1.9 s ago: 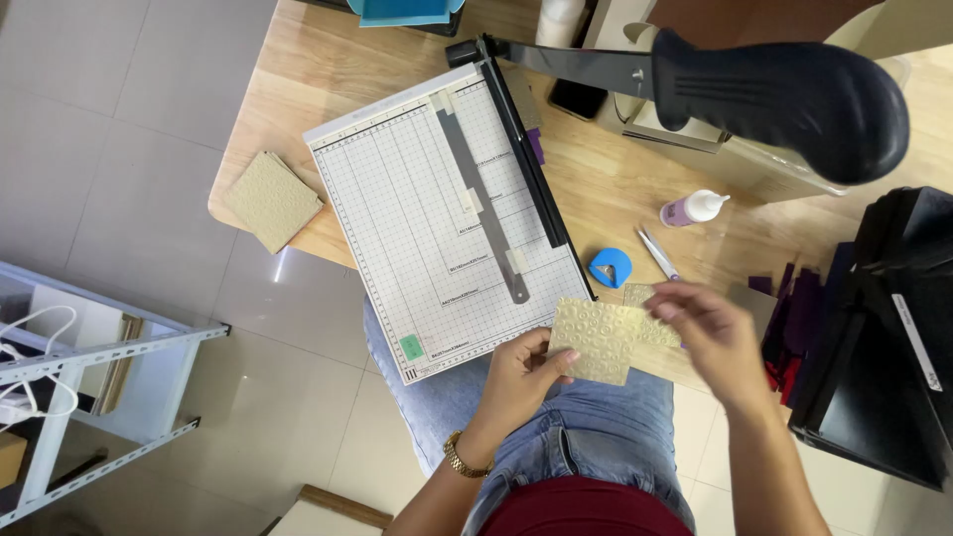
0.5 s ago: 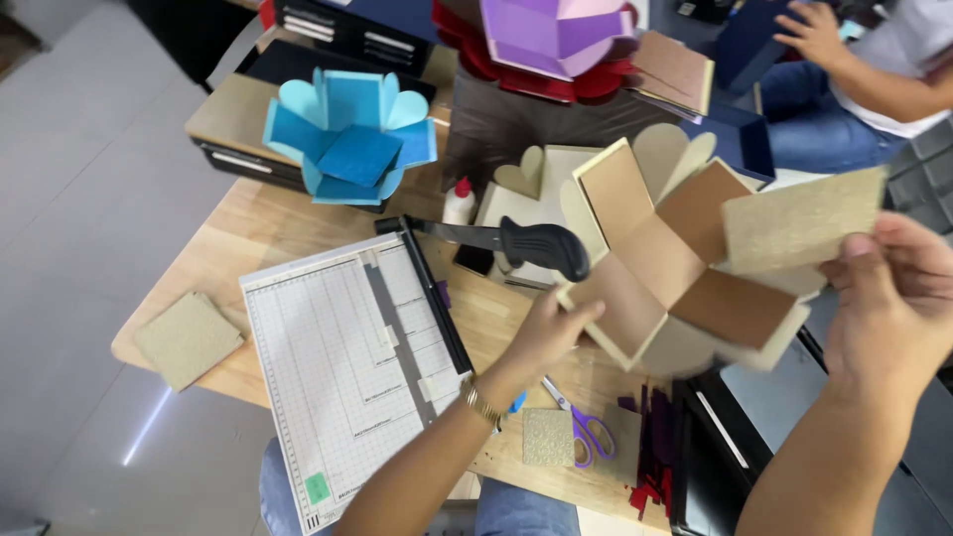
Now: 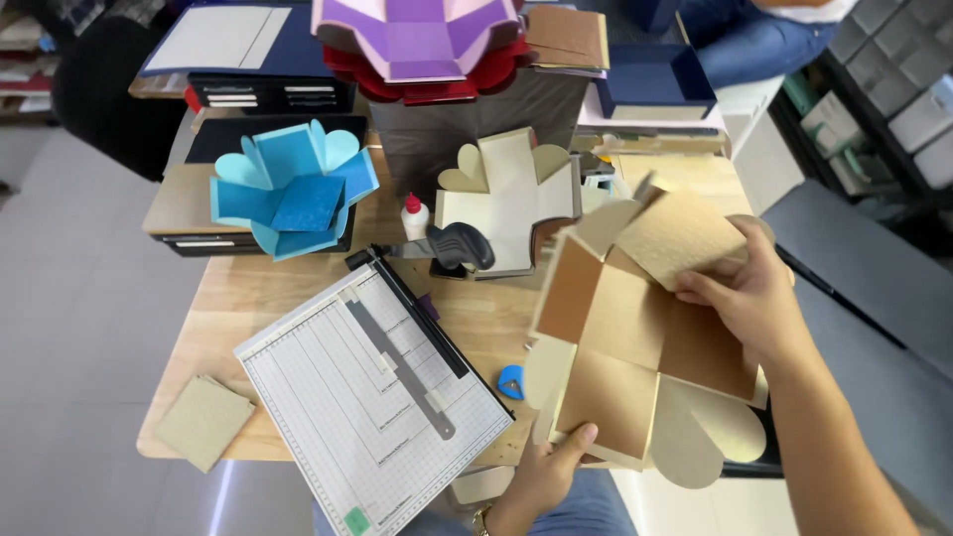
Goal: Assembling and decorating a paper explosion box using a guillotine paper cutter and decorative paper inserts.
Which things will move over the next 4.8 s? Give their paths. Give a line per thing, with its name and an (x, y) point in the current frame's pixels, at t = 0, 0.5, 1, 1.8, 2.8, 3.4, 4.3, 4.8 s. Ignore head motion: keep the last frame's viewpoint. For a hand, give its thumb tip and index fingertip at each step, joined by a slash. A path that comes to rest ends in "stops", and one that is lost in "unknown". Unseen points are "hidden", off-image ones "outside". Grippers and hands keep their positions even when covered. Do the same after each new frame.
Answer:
gold embossed paper square: (677, 238) (630, 273) (621, 281) (564, 378) (429, 405) (438, 412) stops
brown and gold explosion box: (625, 320) (588, 357) (585, 368) (577, 447) (444, 468) (447, 475) stops
left hand: (591, 427)/(573, 440) (546, 466)/(520, 502) (544, 477)/(522, 514) (427, 498)/(426, 407) (392, 454)/(372, 419) (420, 419)/(412, 406) stops
right hand: (686, 276)/(712, 231) (673, 263)/(675, 249) (658, 267)/(649, 246) (592, 352)/(578, 335) (444, 387)/(440, 376) (457, 412)/(453, 384) stops

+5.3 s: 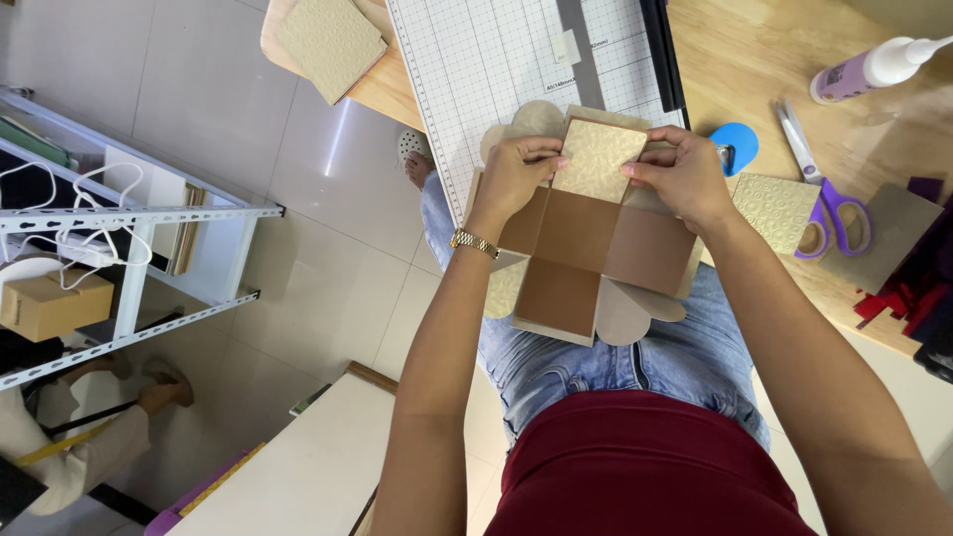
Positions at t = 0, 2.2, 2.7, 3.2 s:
gold embossed paper square: (599, 161) outside outside outside
brown and gold explosion box: (578, 232) outside outside outside

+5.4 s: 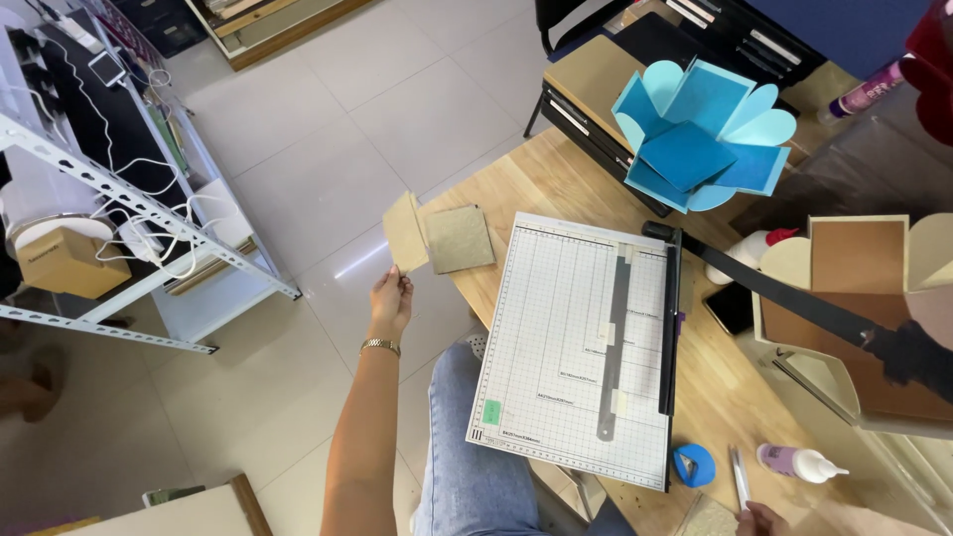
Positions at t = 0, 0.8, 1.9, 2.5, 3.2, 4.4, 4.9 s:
gold embossed paper sheet: (405, 232) (452, 231) (456, 274) (593, 324) (656, 397) hidden hidden
guillotine paper cutter: (578, 345) (578, 345) (569, 321) (572, 331) (571, 330) (584, 316) (584, 318)
left hand: (395, 264)/(400, 265) (436, 252)/(429, 254) (447, 311)/(448, 315) (535, 359)/(527, 355) (521, 354)/(499, 322) (481, 366)/(486, 354) (426, 530)/(440, 499)
right hand: (749, 506)/(753, 497) (702, 458)/(698, 447) (649, 428)/(666, 408) (657, 407)/(659, 390) (668, 452)/(671, 440) unknown

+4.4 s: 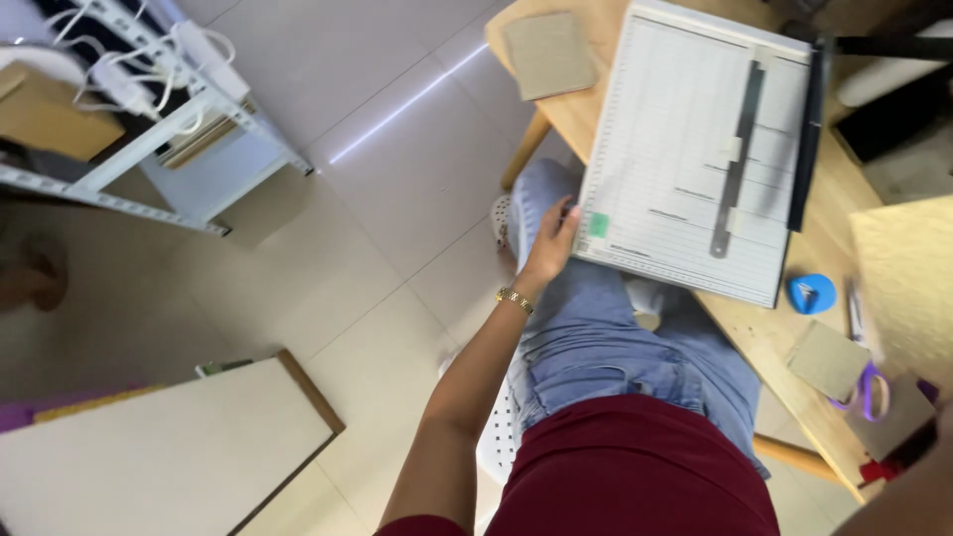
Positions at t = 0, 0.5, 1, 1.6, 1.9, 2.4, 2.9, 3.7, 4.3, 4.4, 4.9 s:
gold embossed paper sheet: hidden hidden (906, 227) (837, 248) (796, 193) (818, 214) (735, 150) (768, 141) (788, 87) (777, 86) (766, 90)
guillotine paper cutter: (697, 152) (693, 156) (693, 156) (694, 158) (693, 161) (706, 152) (706, 152) (765, 121) (776, 111) (774, 108) (746, 130)
left hand: (577, 204)/(572, 196) (510, 366)/(519, 341) (520, 331)/(519, 321) (603, 190)/(572, 183) (609, 184)/(577, 173) (765, 178)/(754, 158) (711, 150)/(680, 107) (749, 145)/(773, 135) (766, 107)/(786, 74) (759, 109)/(783, 59) (748, 113)/(766, 48)

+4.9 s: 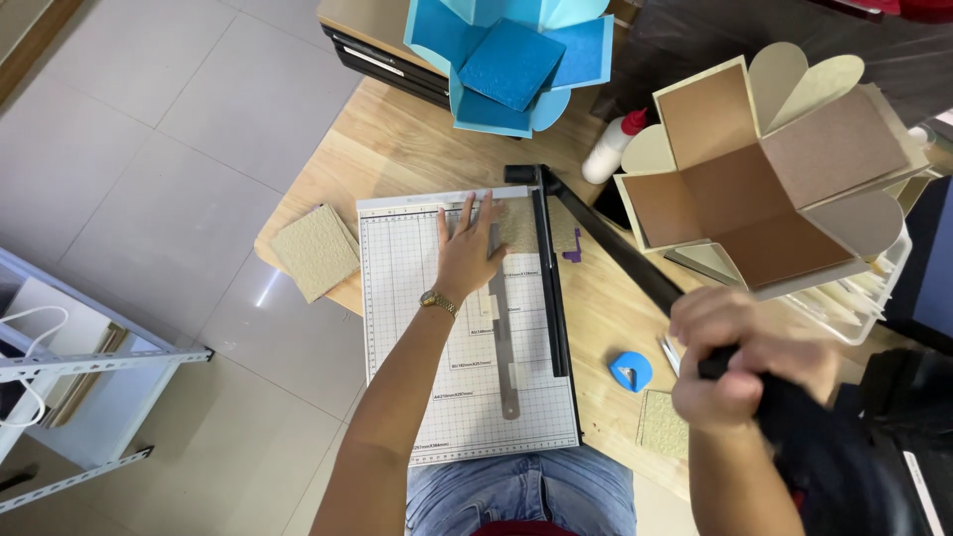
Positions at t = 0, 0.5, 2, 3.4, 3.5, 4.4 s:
gold embossed paper sheet: (514, 226) (515, 225) (521, 221) (522, 246) (518, 239) (518, 223)
left hand: (510, 248)/(495, 195) (509, 242)/(503, 210) (518, 239)/(509, 211) (537, 271)/(533, 241) (525, 260)/(529, 227) (512, 239)/(507, 200)
right hand: (747, 388)/(746, 361) (700, 480)/(727, 441) (621, 535)/(595, 505) (838, 481)/(807, 420) (825, 493)/(799, 439) (784, 534)/(719, 482)

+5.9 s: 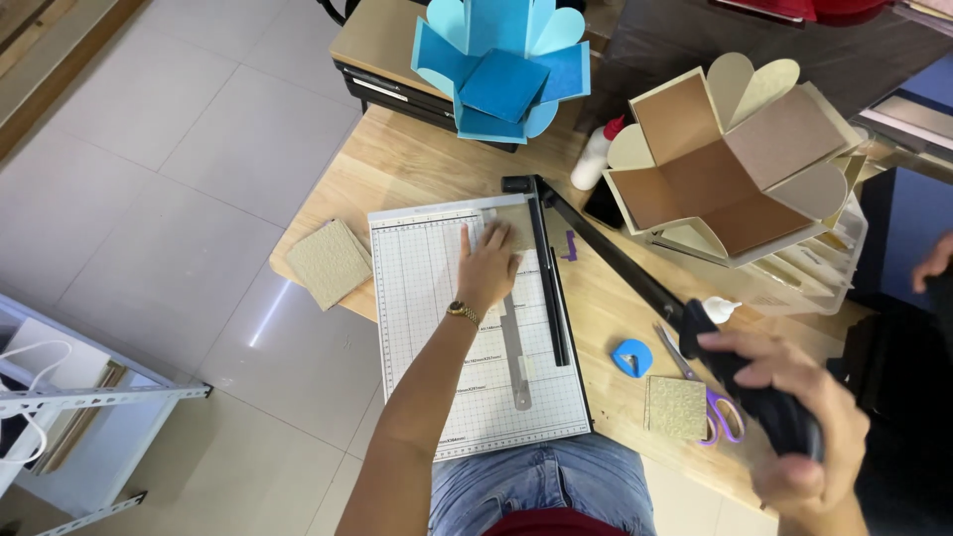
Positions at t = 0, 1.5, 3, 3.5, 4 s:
gold embossed paper sheet: (511, 229) (509, 231) (517, 226) (519, 246) (543, 308)
left hand: (521, 255)/(516, 227) (512, 251)/(513, 221) (510, 243)/(511, 216) (514, 265)/(522, 235) (526, 334)/(538, 302)
right hand: (803, 477)/(748, 383) (845, 400)/(752, 347) (631, 535)/(639, 513) (829, 421)/(800, 315) (629, 330)/(627, 317)

